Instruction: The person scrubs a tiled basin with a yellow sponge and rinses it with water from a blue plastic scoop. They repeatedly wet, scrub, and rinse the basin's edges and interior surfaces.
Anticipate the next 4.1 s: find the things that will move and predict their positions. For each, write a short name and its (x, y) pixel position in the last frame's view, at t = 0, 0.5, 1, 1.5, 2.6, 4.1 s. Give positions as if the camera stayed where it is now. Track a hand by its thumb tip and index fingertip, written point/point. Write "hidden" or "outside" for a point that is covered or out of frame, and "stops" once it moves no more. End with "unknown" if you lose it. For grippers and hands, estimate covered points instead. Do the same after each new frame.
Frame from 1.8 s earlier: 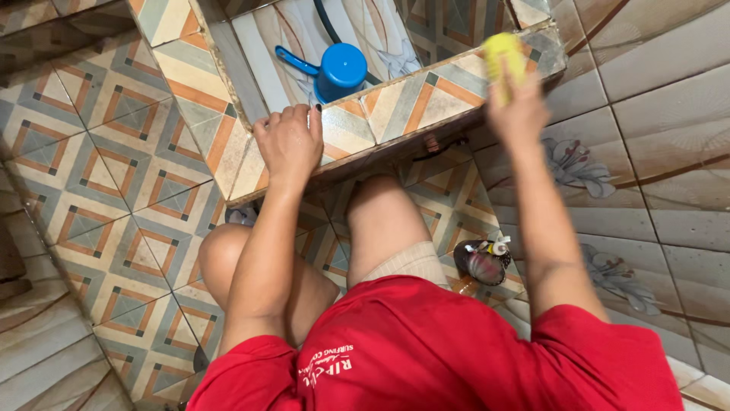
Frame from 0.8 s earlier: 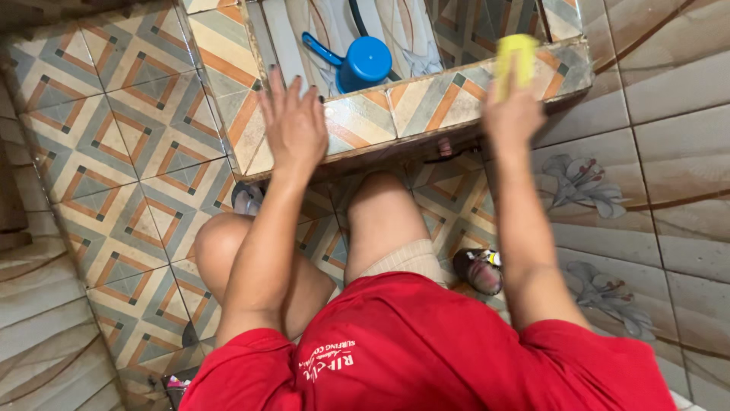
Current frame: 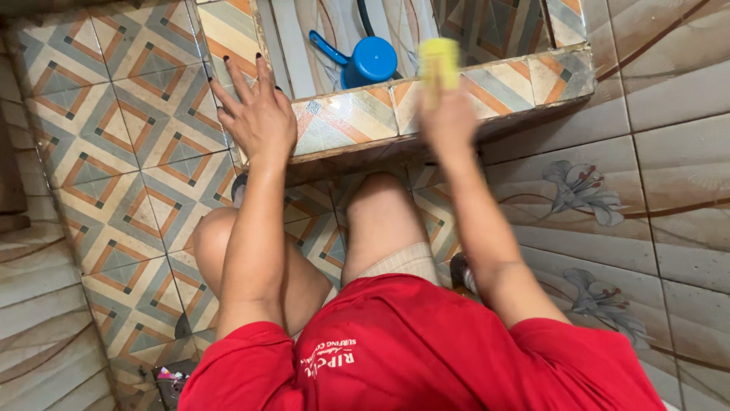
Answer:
yellow scrubbing sponge: (439, 66) (556, 70) (385, 103) (494, 90) (492, 92) (383, 147)
left hand: (275, 92)/(260, 58) (271, 98)/(253, 64) (292, 97)/(280, 67) (301, 103)/(284, 91) (327, 134)/(306, 80) (221, 100)/(199, 68)
right hand: (423, 88)/(440, 54) (535, 85)/(554, 58) (380, 131)/(385, 100) (481, 110)/(515, 85) (467, 108)/(492, 100) (385, 155)/(373, 146)

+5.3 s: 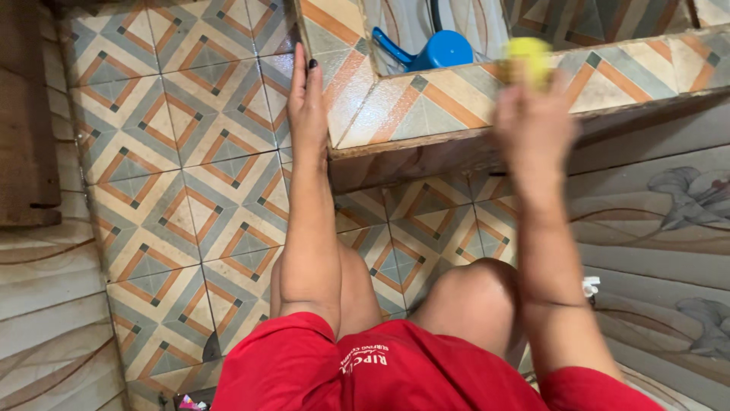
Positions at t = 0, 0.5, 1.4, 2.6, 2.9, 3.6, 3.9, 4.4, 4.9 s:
yellow scrubbing sponge: (527, 63) (572, 53) (594, 45) (537, 45) (661, 36) (385, 99) (341, 69) (369, 109) (341, 59)
left hand: (315, 67)/(302, 43) (315, 66)/(302, 42) (313, 61)/(300, 37) (314, 64)/(302, 37) (319, 70)/(303, 41) (278, 61)/(289, 40) (270, 63)/(280, 40) (272, 60)/(287, 38) (277, 59)/(293, 36)
right hand: (514, 90)/(520, 56) (561, 77)/(563, 47) (579, 67)/(589, 34) (528, 80)/(525, 54) (647, 44)/(681, 30) (397, 141)/(375, 105) (359, 107)/(334, 79) (401, 144)/(370, 124) (372, 91)/(339, 63)

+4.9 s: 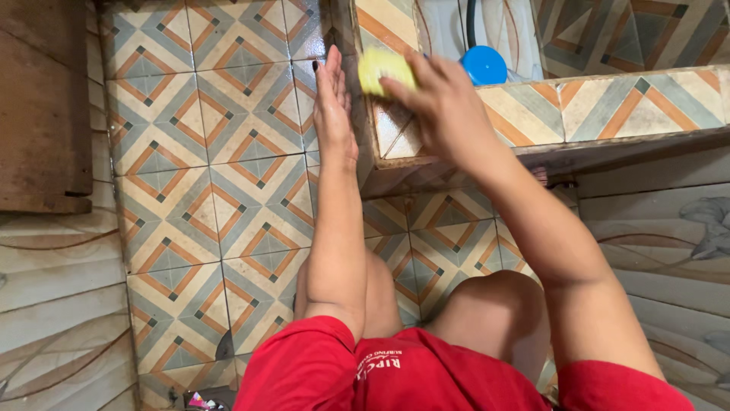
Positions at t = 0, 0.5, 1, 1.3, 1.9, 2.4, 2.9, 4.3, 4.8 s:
yellow scrubbing sponge: (386, 73) (382, 51) (618, 74) (455, 74) (669, 65) (560, 80) (493, 95) (454, 97) (525, 64)
left hand: (317, 67)/(332, 44) (304, 67)/(329, 43) (366, 61)/(350, 33) (343, 58)/(349, 29) (346, 57)/(350, 31) (341, 51)/(350, 29) (360, 48)/(356, 25) (349, 55)/(355, 30) (335, 59)/(351, 36)
right hand: (413, 106)/(384, 77) (392, 90)/(374, 56) (622, 115)/(612, 75) (467, 135)/(452, 86) (662, 113)/(664, 60) (572, 126)/(552, 94) (514, 139)/(499, 101) (449, 136)/(448, 109) (507, 89)/(516, 60)

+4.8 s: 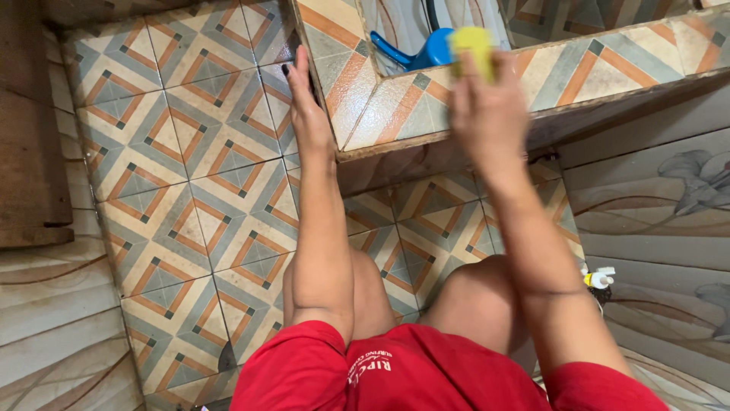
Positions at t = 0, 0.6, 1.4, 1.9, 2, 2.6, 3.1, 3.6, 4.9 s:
yellow scrubbing sponge: (473, 54) (384, 120) (315, 23) (351, 24) (358, 10) (542, 40) (507, 43) (444, 78) (588, 29)
left hand: (287, 71)/(303, 46) (270, 82)/(303, 52) (258, 96)/(297, 61) (298, 77)/(307, 56) (303, 76)/(307, 55) (335, 75)/(308, 53) (339, 79)/(306, 51) (341, 79)/(308, 48) (369, 82)/(311, 49)
right hand: (460, 80)/(463, 51) (389, 155)/(378, 127) (319, 62)/(303, 26) (352, 56)/(343, 16) (346, 38)/outside (534, 51)/(536, 30) (514, 49)/(511, 36) (452, 117)/(445, 85) (582, 46)/(583, 22)

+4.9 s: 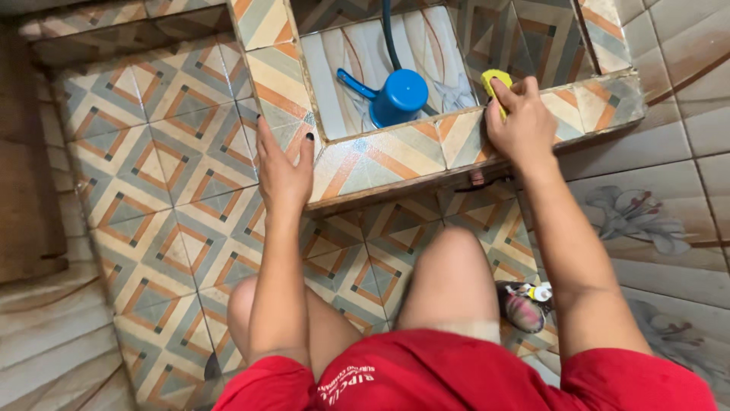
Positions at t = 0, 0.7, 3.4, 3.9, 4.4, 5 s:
yellow scrubbing sponge: (497, 89) (502, 79) (414, 197) (407, 201) (468, 174) (372, 175)
left hand: (309, 142)/(257, 118) (310, 123)/(253, 95) unknown
right hand: (493, 104)/(493, 83) (491, 100)/(491, 68) (423, 195)/(414, 197) (424, 199)/(406, 200) (468, 183)/(447, 182) (396, 178)/(366, 170)

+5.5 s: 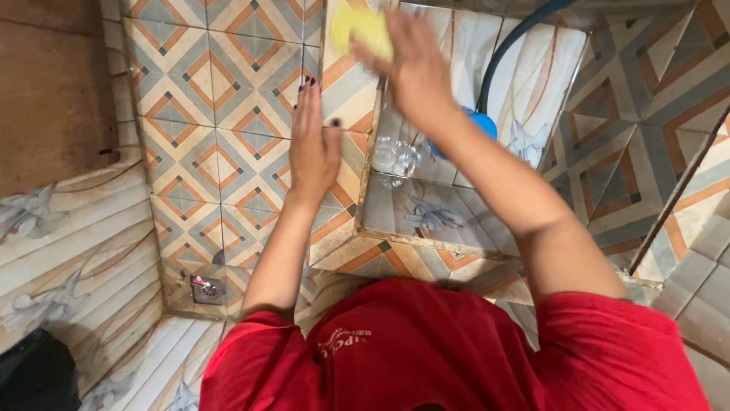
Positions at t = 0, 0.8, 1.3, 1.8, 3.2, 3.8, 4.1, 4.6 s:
yellow scrubbing sponge: (360, 32) outside outside outside outside outside outside (361, 49)
blue plastic scoop: (476, 129) (466, 127) (464, 145) (429, 70) outside outside outside (446, 43)
left hand: (331, 121)/(312, 84) (381, 2)/outside (380, 0)/outside outside outside outside (396, 29)/outside (374, 72)/(366, 19)
right hand: (390, 66)/(352, 43) (441, 67)/(449, 84) (420, 100)/(421, 113) (397, 68)/(394, 75) outside (486, 73)/(506, 17) (536, 72)/(553, 52) (459, 101)/(462, 83)

